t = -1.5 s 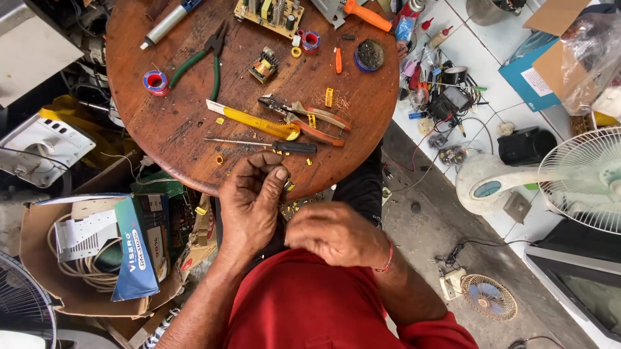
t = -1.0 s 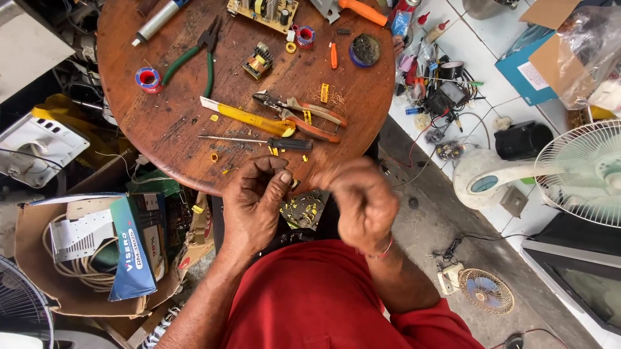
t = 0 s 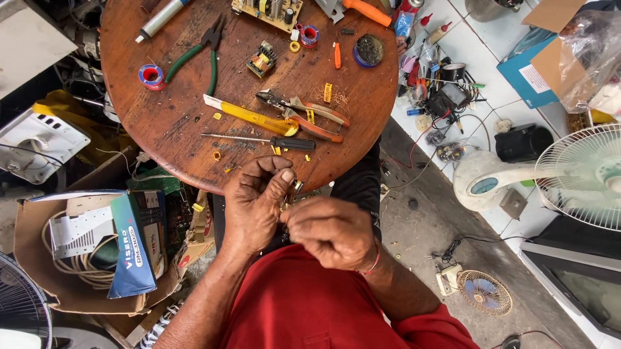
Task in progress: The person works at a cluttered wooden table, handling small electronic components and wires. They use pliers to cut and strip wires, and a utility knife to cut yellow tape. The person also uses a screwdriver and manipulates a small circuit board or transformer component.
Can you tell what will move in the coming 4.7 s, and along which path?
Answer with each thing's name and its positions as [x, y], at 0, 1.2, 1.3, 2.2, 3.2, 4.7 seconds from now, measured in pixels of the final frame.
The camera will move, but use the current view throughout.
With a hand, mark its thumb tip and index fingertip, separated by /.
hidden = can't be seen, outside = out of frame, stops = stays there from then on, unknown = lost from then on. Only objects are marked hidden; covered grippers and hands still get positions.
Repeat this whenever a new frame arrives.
small black bobbin: [294, 184] [296, 187] [297, 186] hidden hidden [226, 140]
tangle of thin copper wire: [286, 210] [327, 152] [323, 176] [345, 89] hidden hidden
yellow tape strip: [328, 92] [328, 92] [328, 92] [328, 92] [334, 75] [342, 77]
left hand: [290, 171]/[289, 166] [294, 178]/[296, 172] [293, 176]/[294, 170] [232, 140]/[235, 137] [238, 150]/[231, 142] [329, 82]/[331, 81]
right hand: [291, 235]/[290, 235] [334, 166]/[337, 164] [333, 191]/[339, 193] [356, 91]/[344, 84] [341, 73]/[341, 71] [344, 84]/[342, 75]

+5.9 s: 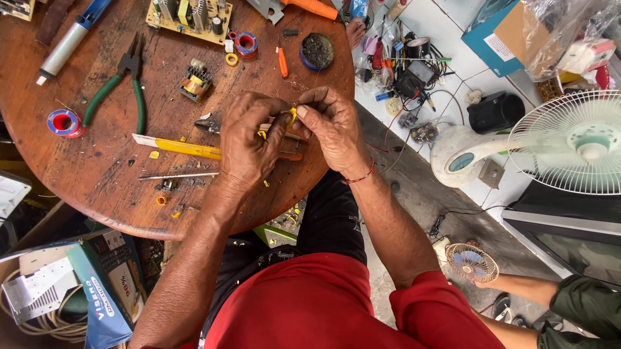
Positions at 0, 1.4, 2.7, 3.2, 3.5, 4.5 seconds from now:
tangle of thin copper wire: hidden hidden [297, 100] [297, 100] [297, 100] [277, 112]
yellow tape strip: [292, 114] [353, 132] [315, 150] [370, 173] [380, 204] hidden
left hand: [287, 111]/[285, 106] [288, 109]/[289, 105] [310, 143]/[307, 141] [289, 112]/[290, 108] [288, 109]/[297, 110] [259, 163]/[261, 121]
right hand: [299, 109]/[300, 100] [363, 126]/[372, 121] [324, 146]/[332, 140] [375, 175]/[376, 166] [393, 203]/[388, 197] [305, 130]/[271, 100]

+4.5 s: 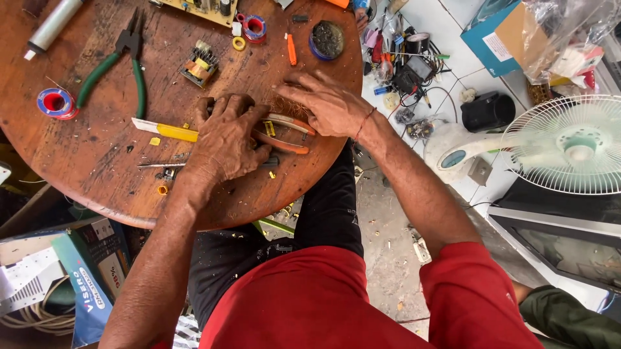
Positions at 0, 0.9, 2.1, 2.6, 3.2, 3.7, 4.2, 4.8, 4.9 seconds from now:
orange-handled pliers: [264, 125] [254, 133] [254, 130] [254, 130] [254, 130] [254, 130] [254, 130] [227, 101] [221, 98]
tangle of thin copper wire: [285, 101] [289, 107] [300, 96] [299, 101] [304, 103] hidden hidden hidden hidden
left hand: [264, 153]/[267, 109] [251, 156]/[252, 117] [291, 112]/[303, 101] [294, 102]/[291, 88] [269, 123]/[260, 98] [252, 146]/[256, 116] [280, 162]/[282, 121] [256, 123]/[244, 76] [252, 121]/[235, 67]
right hand: [310, 120]/[278, 87] [293, 110]/[291, 111] [300, 100]/[298, 93] [294, 107]/[290, 93] [317, 123]/[298, 107] [317, 125]/[307, 120] [303, 119]/[292, 117] [291, 109]/[290, 113] [287, 114]/[269, 105]

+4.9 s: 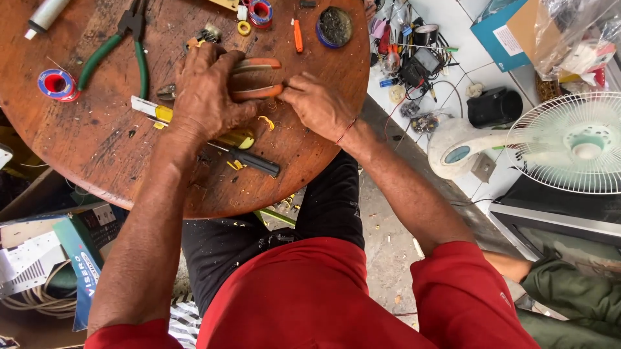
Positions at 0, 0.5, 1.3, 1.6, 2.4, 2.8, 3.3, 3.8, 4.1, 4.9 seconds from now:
curled yellow tape strip: [267, 122] [267, 122] [255, 115] [271, 113] [293, 129] [298, 130] [298, 134] [316, 120] [337, 108] [286, 148]
left hand: [256, 109]/[240, 53] [246, 87]/[255, 67] [245, 121]/[247, 119] [259, 124]/[261, 124] [282, 131]/[288, 135] [288, 125]/[279, 121] [297, 148]/[293, 149] [290, 122]/[297, 131] [292, 113]/[289, 111] [155, 154]/[156, 146]
right hand: [292, 103]/[274, 93] [278, 129]/[268, 114] [306, 102]/[297, 94] [288, 121]/[282, 107] [300, 125]/[291, 128] [303, 131]/[300, 132] [305, 133]/[301, 133] [330, 120]/[325, 119] [343, 110]/[339, 108] [289, 141]/[285, 137]

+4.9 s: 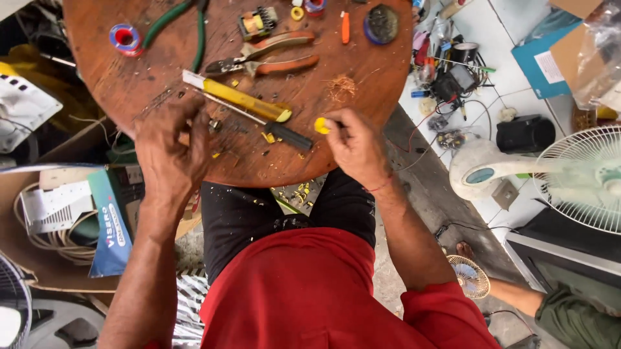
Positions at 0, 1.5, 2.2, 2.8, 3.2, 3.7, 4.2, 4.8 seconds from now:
yellow utility knife: [237, 97] [237, 97] [237, 97] [237, 97] [237, 97] [224, 94] stops
tangle of thin copper wire: [342, 87] [334, 65] [336, 83] [330, 89] hidden hidden hidden [411, 128]
left hand: [201, 112]/[203, 104] [274, 65]/[270, 49] [278, 70]/[270, 63] [250, 125]/[251, 118] [293, 156]/[299, 126] [309, 158]/[286, 115] [296, 156]/[282, 117] [293, 148]/[268, 108]
right hand: [325, 121]/[321, 117] [338, 69]/[329, 66] [336, 102]/[334, 86] [337, 93]/[335, 95] [312, 112]/[301, 92] [320, 109]/[312, 104] [325, 118]/[319, 113] [415, 126]/[417, 118]

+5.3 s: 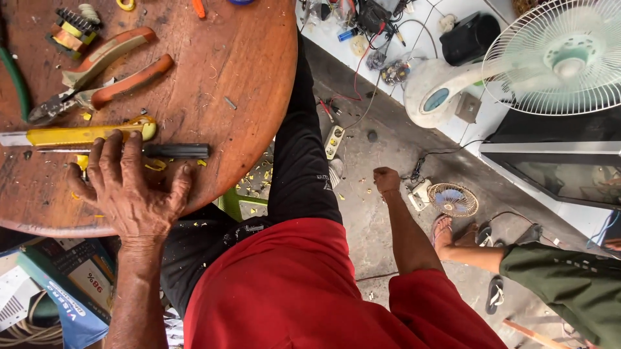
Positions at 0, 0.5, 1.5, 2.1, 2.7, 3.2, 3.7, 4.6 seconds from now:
black-handled screwdriver: [132, 150] [132, 150] [132, 150] [152, 130] stops
left hand: [187, 168]/[134, 133] [158, 191]/[119, 152] [190, 182]/[157, 141] [153, 192]/[64, 158] [166, 202]/[110, 169] [194, 217]/[158, 184] [176, 178]/[141, 142] [104, 37]/[58, 19]
right hand: [373, 173]/[374, 168] [393, 164]/[393, 161] [212, 133]/[186, 110] [186, 141]/[170, 125] [157, 195]/[132, 164] [190, 207]/[167, 191] [193, 236]/[155, 192] [177, 135]/[168, 118]

